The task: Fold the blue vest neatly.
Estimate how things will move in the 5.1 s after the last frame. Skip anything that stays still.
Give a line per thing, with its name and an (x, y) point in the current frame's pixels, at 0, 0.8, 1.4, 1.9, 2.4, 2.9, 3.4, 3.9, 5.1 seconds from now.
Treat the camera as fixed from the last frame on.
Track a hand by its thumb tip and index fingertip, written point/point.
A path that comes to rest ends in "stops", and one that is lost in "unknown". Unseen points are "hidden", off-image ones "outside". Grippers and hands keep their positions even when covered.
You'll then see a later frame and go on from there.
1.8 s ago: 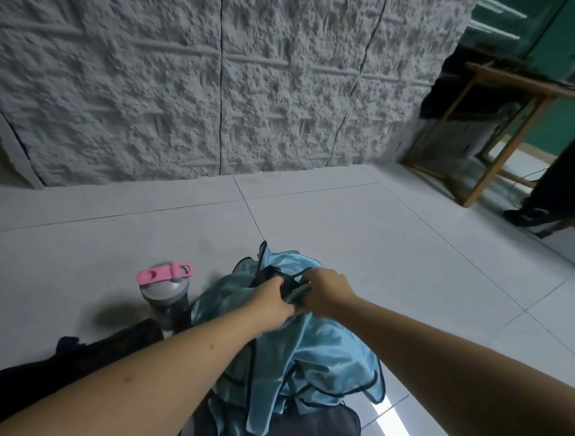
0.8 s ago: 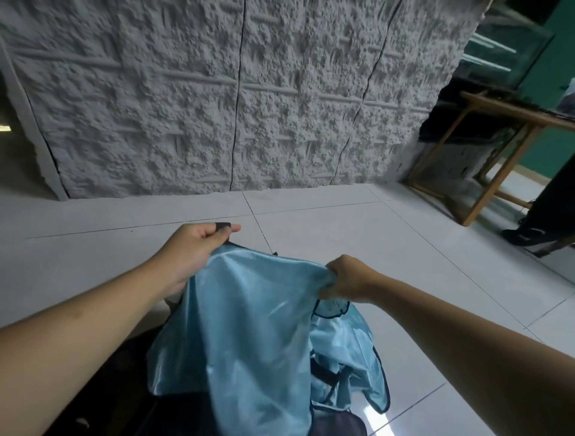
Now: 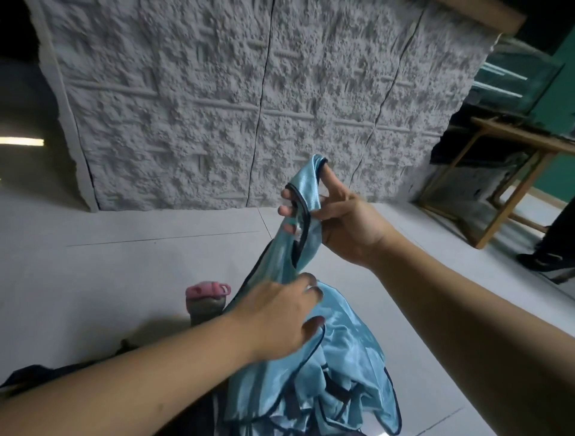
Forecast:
light blue vest with black trim: (274, 315) (261, 262) (256, 248) (250, 247) (252, 239) (248, 253) (228, 219) (216, 236) (208, 242)
left hand: (324, 316)/(318, 294) (217, 243)/(234, 250) (184, 178)/(194, 172) (193, 126)/(205, 123) (195, 219)/(194, 129) (171, 112)/(181, 134) (96, 43)/outside (127, 99)/(142, 50) (160, 72)/(170, 52)
right hand: (308, 221)/(293, 164) (349, 174)/(357, 130) (390, 86)/(381, 97) (369, 120)/(362, 119) (375, 114)/(397, 61) (378, 104)/(364, 111) (420, 76)/(418, 38) (393, 54)/(375, 46) (343, 85)/(334, 88)

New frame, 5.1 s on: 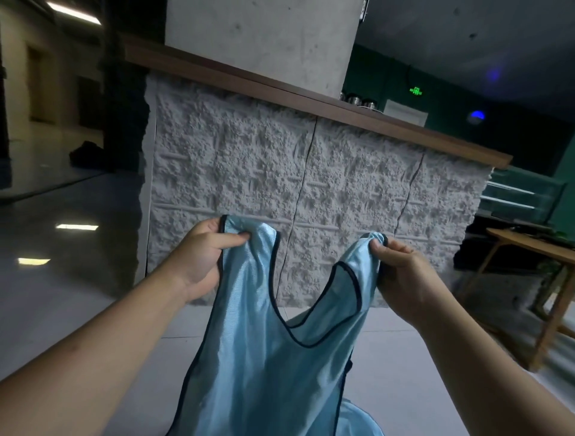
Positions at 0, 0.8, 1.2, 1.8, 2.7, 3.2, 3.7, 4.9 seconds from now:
light blue vest with black trim: (270, 364) (257, 362) (268, 373) (270, 381) (292, 368) (305, 392) (288, 352) (281, 397)
left hand: (250, 238)/(261, 233) (305, 268)/(311, 262) (311, 280)/(317, 240) (314, 255)/(294, 251) (254, 233)/(242, 237) (252, 294)/(297, 349) (276, 303)/(293, 305) (265, 382)/(252, 366)
right hand: (368, 247)/(363, 249) (301, 278)/(292, 257) (296, 278)/(280, 266) (308, 268)/(298, 276) (328, 329)/(319, 313) (328, 298)/(325, 285) (331, 314)/(308, 319) (322, 342)/(315, 308)

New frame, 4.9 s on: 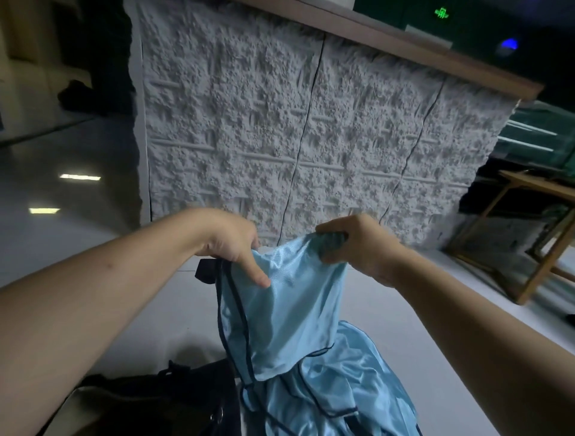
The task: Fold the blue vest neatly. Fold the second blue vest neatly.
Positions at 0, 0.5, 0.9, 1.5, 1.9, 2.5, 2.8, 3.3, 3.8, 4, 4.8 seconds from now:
light blue vest with black trim: (283, 306) (291, 314) (284, 294) (265, 318) (283, 377) outside outside outside outside outside outside
light blue vest with black trim: (355, 373) (355, 373) (355, 373) (355, 373) (355, 373) (355, 373) (355, 373) (355, 373) (355, 373) (355, 373) (350, 385)
black duffel bag with tan lining: (144, 405) (144, 405) (144, 405) (144, 405) (144, 405) (144, 405) (144, 405) outside outside stops
left hand: (268, 291)/(255, 281) (248, 266)/(240, 258) (247, 246)/(255, 240) (242, 251)/(250, 252) (250, 317)/(259, 318) outside outside outside outside outside (323, 386)/(319, 373)
right hand: (324, 261)/(317, 230) (322, 261)/(332, 258) (327, 241)/(321, 248) (315, 272)/(302, 267) (328, 322)/(325, 320) outside outside outside outside (343, 411)/(348, 396) (311, 421)/outside

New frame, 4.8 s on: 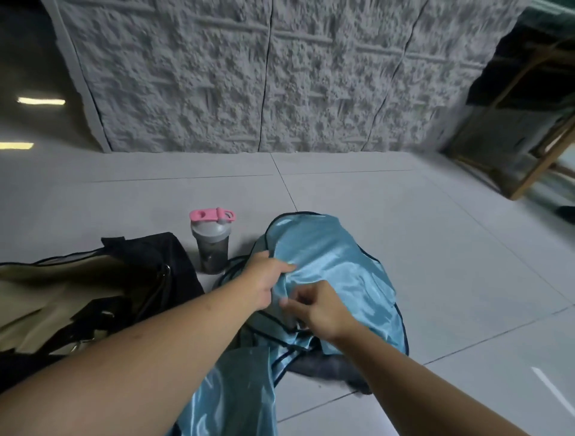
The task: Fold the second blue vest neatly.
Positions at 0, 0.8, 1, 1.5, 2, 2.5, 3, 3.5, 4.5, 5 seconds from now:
light blue vest with black trim: (323, 265) (297, 269) (292, 266) (286, 253) (273, 248) (274, 240) (258, 269) (241, 268) (227, 274) (236, 263)
left hand: (296, 271)/(294, 260) (220, 249)/(227, 224) (242, 256)/(237, 240) (308, 259)/(294, 241) (238, 181)/(244, 181) (190, 147)/(208, 149) (229, 205)/(241, 193) (207, 189)/(209, 173) (158, 173)/(180, 122) (155, 168)/(172, 124)
right hand: (280, 300)/(301, 316) (350, 302)/(352, 305) (320, 275)/(324, 280) (298, 195)/(284, 191) (331, 245)/(342, 216) (360, 230)/(390, 217) (308, 258)/(322, 258) (270, 287)/(280, 279) (283, 259)/(289, 254) (326, 184)/(310, 193)

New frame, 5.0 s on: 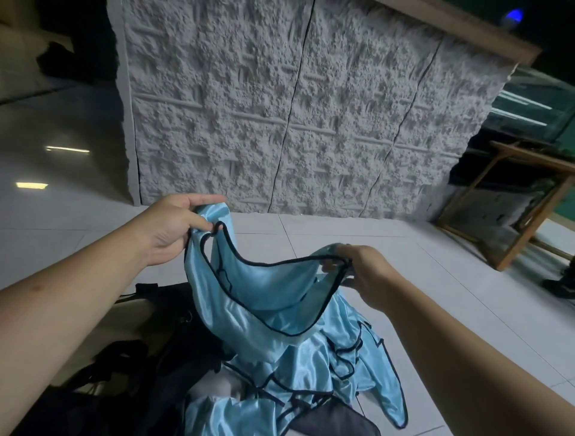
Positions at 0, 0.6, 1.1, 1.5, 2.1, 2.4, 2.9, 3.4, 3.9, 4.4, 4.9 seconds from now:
light blue vest with black trim: (265, 310) (268, 312) (262, 302) (269, 285) (280, 246) (297, 220) (306, 229) (327, 245) (333, 236) (312, 232) (302, 249)
left hand: (211, 232)/(228, 203) (221, 232)/(226, 195) (214, 224)/(221, 187) (213, 185)/(219, 165) (176, 122)/(171, 104) (170, 65)/(143, 78) (220, 7)/(222, 29) (218, 81)/(227, 79) (201, 45)/(212, 46) (350, 39)/(358, 23) (385, 27)/(386, 1)
right hand: (335, 251)/(322, 258) (323, 250)/(314, 258) (357, 235)/(343, 226) (381, 195)/(371, 177) (458, 101)/(448, 110) (506, 57)/(486, 75) (507, 47)/(504, 45) (501, 73)/(501, 69) (507, 72)/(498, 69) (399, 48)/(408, 23) (359, 65)/(335, 31)

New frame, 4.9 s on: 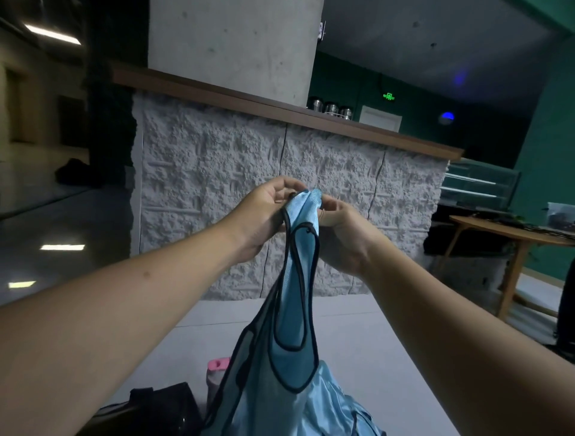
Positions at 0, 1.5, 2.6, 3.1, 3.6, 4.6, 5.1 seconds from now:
light blue vest with black trim: (274, 346) (259, 349) (297, 342) (305, 358) (283, 379) (248, 362) (252, 377)
left hand: (311, 204)/(309, 192) (259, 283)/(263, 257) unknown
right hand: (300, 221)/(285, 202) (343, 222)/(337, 230) (327, 209)/(320, 214) (351, 227)/(339, 222) (331, 253)/(321, 266) (288, 316)/(286, 321) (278, 317)/(263, 324)

